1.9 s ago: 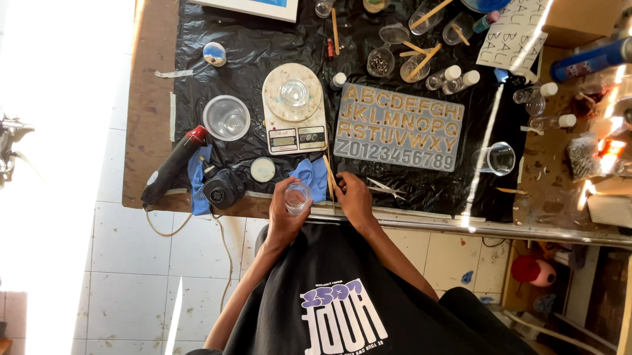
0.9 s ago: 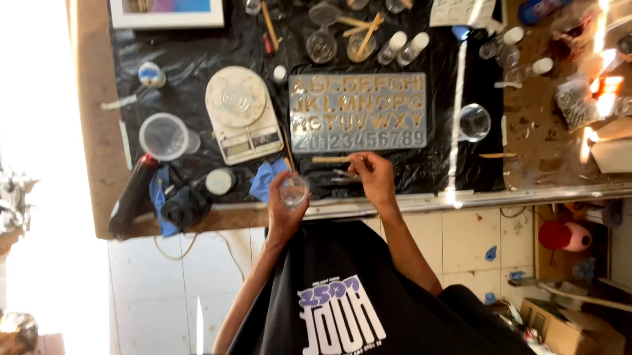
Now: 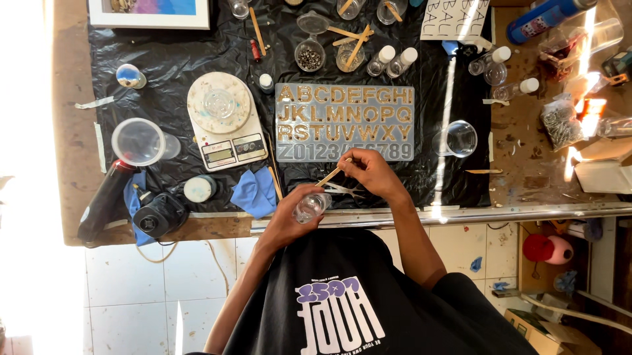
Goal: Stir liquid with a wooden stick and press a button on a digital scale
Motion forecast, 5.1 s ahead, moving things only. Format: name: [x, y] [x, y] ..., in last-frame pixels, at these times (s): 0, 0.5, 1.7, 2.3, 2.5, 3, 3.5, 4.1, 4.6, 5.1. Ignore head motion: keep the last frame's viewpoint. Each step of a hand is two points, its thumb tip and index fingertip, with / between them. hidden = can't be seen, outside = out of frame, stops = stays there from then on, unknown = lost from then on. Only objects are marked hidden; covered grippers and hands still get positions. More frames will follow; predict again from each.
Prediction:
small clear plastic cup: [310, 207] [306, 203] [307, 194] [305, 191] [308, 190] [313, 196] [317, 205] [317, 216] [321, 220] [320, 221]
wooden stirring stick: [333, 174] [350, 157] [313, 192] [311, 192] [306, 204] [312, 209] [319, 220] [316, 220] [321, 222] [321, 223]
left hand: [324, 216]/[323, 189] [316, 213]/[312, 182] [326, 201]/[308, 174] [320, 195]/[305, 174] [319, 196]/[311, 175] [326, 203]/[316, 180] [329, 212]/[322, 187] [331, 221]/[324, 198] stops
right hand: [342, 162]/[339, 167] [374, 147]/[368, 151] [311, 193]/[312, 195] [311, 191]/[310, 194] [305, 206]/[299, 207] [310, 211]/[310, 215] [319, 219]/[313, 222] [318, 223]/[314, 224] [325, 226]/[320, 224] [324, 226]/[318, 224]

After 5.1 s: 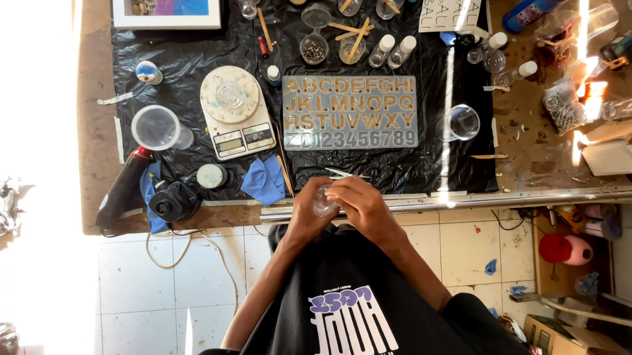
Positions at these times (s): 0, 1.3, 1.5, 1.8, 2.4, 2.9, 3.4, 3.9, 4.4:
small clear plastic cup: [326, 200] [322, 200] [320, 199] [322, 197] [317, 197] [312, 195] [312, 194] [302, 192] [290, 192]
wooden stirring stick: [327, 195] [322, 205] [331, 196] [320, 196] [321, 193] [315, 191] [317, 187] [311, 187] [286, 177]
left hand: [337, 201]/[331, 179] [337, 205]/[328, 181] [337, 202]/[326, 181] [337, 203]/[326, 177] [334, 203]/[317, 176] [330, 196]/[316, 176] [329, 198]/[315, 175] [320, 194]/[307, 175] [307, 194]/[293, 172]
right hand: [330, 197]/[324, 197] [321, 207]/[318, 208] [334, 196]/[330, 198] [319, 199]/[316, 200] [319, 193]/[315, 193] [313, 191]/[310, 192] [316, 187]/[314, 189] [310, 187]/[308, 189] [286, 175]/[282, 175]

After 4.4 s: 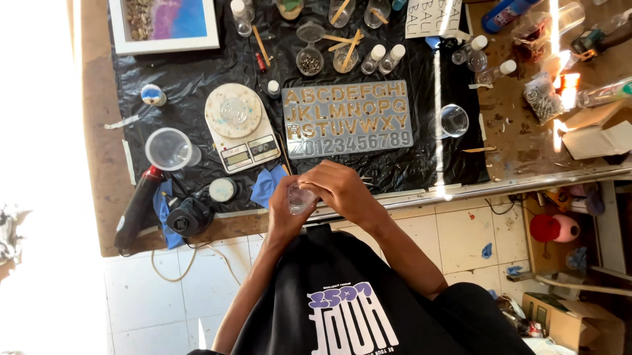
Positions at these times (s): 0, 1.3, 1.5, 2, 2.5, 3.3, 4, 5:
small clear plastic cup: [301, 197] [314, 182] [318, 182] [320, 170] [328, 175] [322, 177] [318, 176] [325, 179]
wooden stirring stick: [302, 185] [314, 192] [328, 170] [337, 159] [345, 162] [338, 169] [331, 175] [319, 173]
left hand: [317, 198]/[303, 179] [332, 188]/[319, 165] [337, 185]/[323, 161] [342, 176]/[320, 148] [346, 185]/[337, 162] [341, 181]/[333, 160] [336, 184]/[325, 160] [344, 185]/[334, 157]
right hand: [301, 183]/[298, 183] [311, 192]/[311, 196] [326, 168]/[325, 173] [340, 159]/[337, 163] [346, 158]/[342, 162] [317, 185]/[321, 187] [327, 178]/[335, 184] [317, 174]/[317, 179]

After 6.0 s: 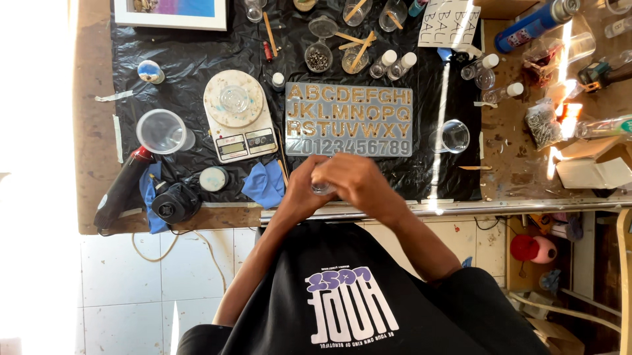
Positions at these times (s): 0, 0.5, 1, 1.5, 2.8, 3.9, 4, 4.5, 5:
small clear plastic cup: [321, 180] [316, 176] [316, 176] [319, 174] [315, 174] [305, 171] stops
wooden stirring stick: [314, 178] [313, 178] [314, 177] [320, 175] [327, 179] [319, 167] [317, 166] [306, 167] [304, 173]
left hand: [340, 190]/[332, 161] [337, 184]/[325, 160] [334, 183]/[322, 158] [336, 182]/[325, 158] [331, 180]/[319, 159] [326, 177]/[308, 159] stops
right hand: [316, 181]/[318, 184] [313, 180]/[313, 183] [315, 180]/[316, 184] [321, 178]/[317, 181] [328, 176]/[320, 176] [326, 166]/[318, 165] [315, 167]/[311, 168] [308, 168]/[299, 169] [302, 176]/[297, 181]

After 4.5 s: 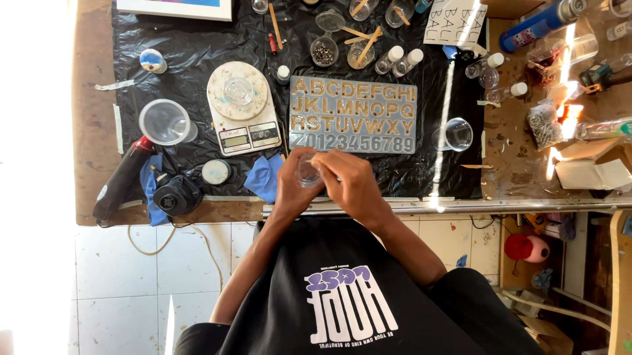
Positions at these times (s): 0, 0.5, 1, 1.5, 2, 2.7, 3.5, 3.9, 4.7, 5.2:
small clear plastic cup: [310, 170] [311, 169] [314, 169] [311, 166] [309, 166] [309, 170] [298, 166] [304, 171] [285, 177] [276, 183]
wooden stirring stick: [313, 162] [311, 168] [309, 171] [309, 177] [306, 182] [323, 172] [298, 173] [305, 162] [297, 176] [287, 184]
left hand: [332, 173]/[317, 154] [333, 175]/[316, 153] [333, 175]/[321, 153] [331, 173]/[315, 152] [326, 171]/[311, 151] [331, 174]/[314, 154] [318, 169]/[301, 150] [324, 173]/[311, 156] [306, 179]/[288, 161] [295, 185]/[280, 165]
right hand: [315, 163]/[305, 163] [309, 171]/[304, 176] [312, 170]/[303, 172] [310, 179]/[303, 181] [310, 183]/[300, 187] [326, 175]/[316, 178] [300, 175]/[290, 174] [308, 166]/[302, 169] [304, 179]/[294, 184] [288, 185]/[280, 188]

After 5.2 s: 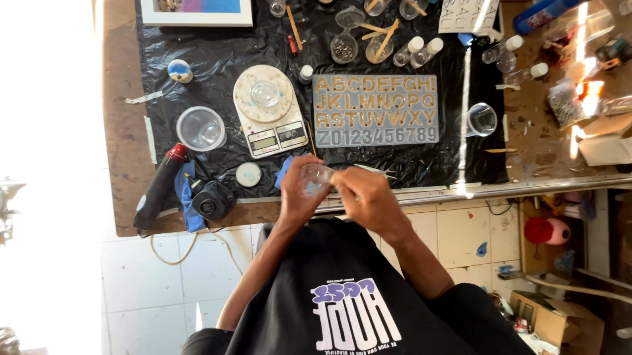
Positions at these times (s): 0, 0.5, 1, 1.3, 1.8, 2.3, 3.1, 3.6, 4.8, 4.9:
wooden stirring stick: [332, 178] [335, 193] [331, 196] [343, 176] [337, 177] [333, 173] [316, 187] [315, 185] [332, 183] [333, 171]
right hand: [334, 180]/[326, 183] [336, 197]/[329, 198] [334, 196]/[325, 198] [348, 170]/[341, 174] [346, 171]/[337, 176] [339, 171]/[332, 176] [317, 188]/[311, 191] [316, 188]/[311, 191] [335, 181]/[329, 186] [339, 168]/[331, 171]

